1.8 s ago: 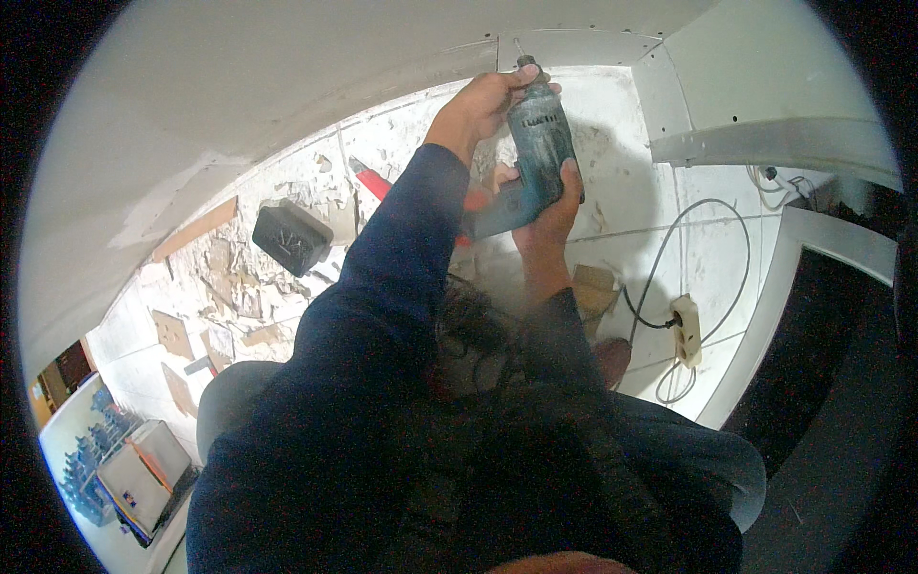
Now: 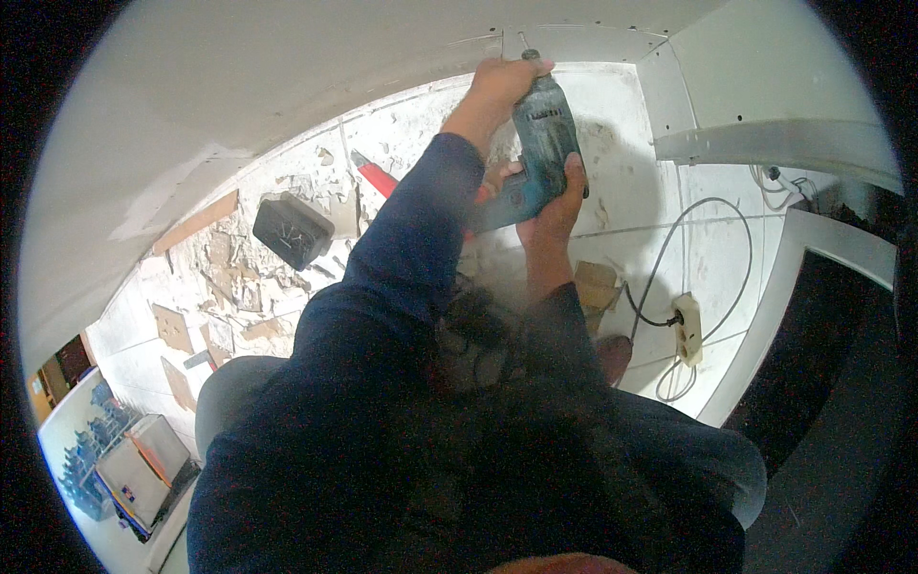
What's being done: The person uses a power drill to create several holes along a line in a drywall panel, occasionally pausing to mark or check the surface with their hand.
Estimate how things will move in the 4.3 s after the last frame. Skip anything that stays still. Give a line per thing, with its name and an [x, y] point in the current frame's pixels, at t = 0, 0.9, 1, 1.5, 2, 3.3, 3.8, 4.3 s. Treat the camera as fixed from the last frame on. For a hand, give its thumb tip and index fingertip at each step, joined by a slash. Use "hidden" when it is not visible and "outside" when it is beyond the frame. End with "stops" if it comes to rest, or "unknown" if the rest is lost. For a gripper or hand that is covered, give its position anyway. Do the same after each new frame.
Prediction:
teal power drill: [542, 149] [545, 152] [559, 156] [549, 147] [574, 165] [490, 174] [414, 207] [439, 210]
left hand: [549, 60]/[555, 73] [553, 78]/[531, 84] [556, 77]/[537, 83] [536, 63]/[552, 71] [532, 54]/[533, 82] [398, 91]/[395, 99] [87, 260]/[74, 192] [212, 401]/[172, 322]
right hand: [573, 158]/[545, 147] [578, 159]/[544, 147] [590, 166]/[555, 153] [577, 152]/[557, 143] [612, 172]/[576, 154] [520, 167]/[499, 170] [420, 190]/[440, 189] unknown

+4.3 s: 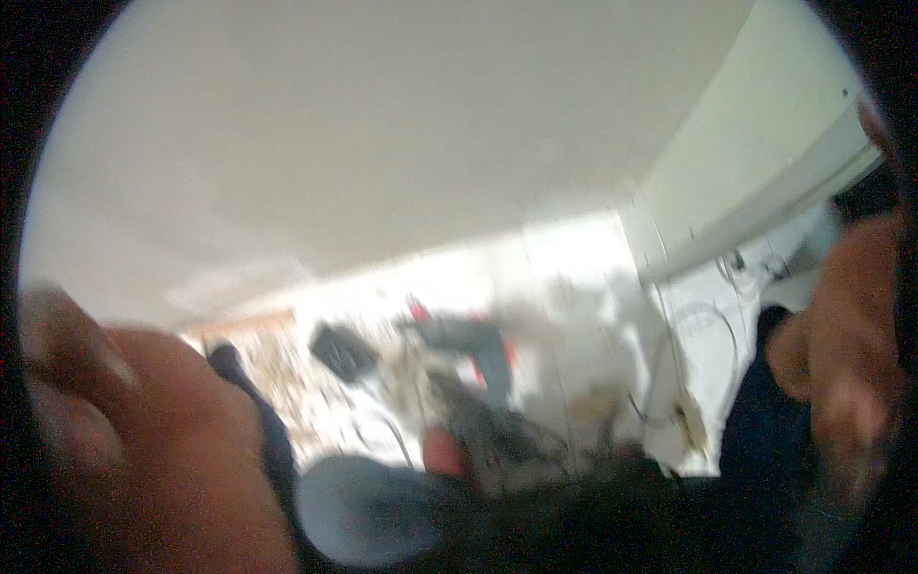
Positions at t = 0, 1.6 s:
left hand: [354, 376]/[348, 310] [390, 530]/[387, 515]
right hand: [775, 215]/[774, 177] [694, 498]/[672, 499]

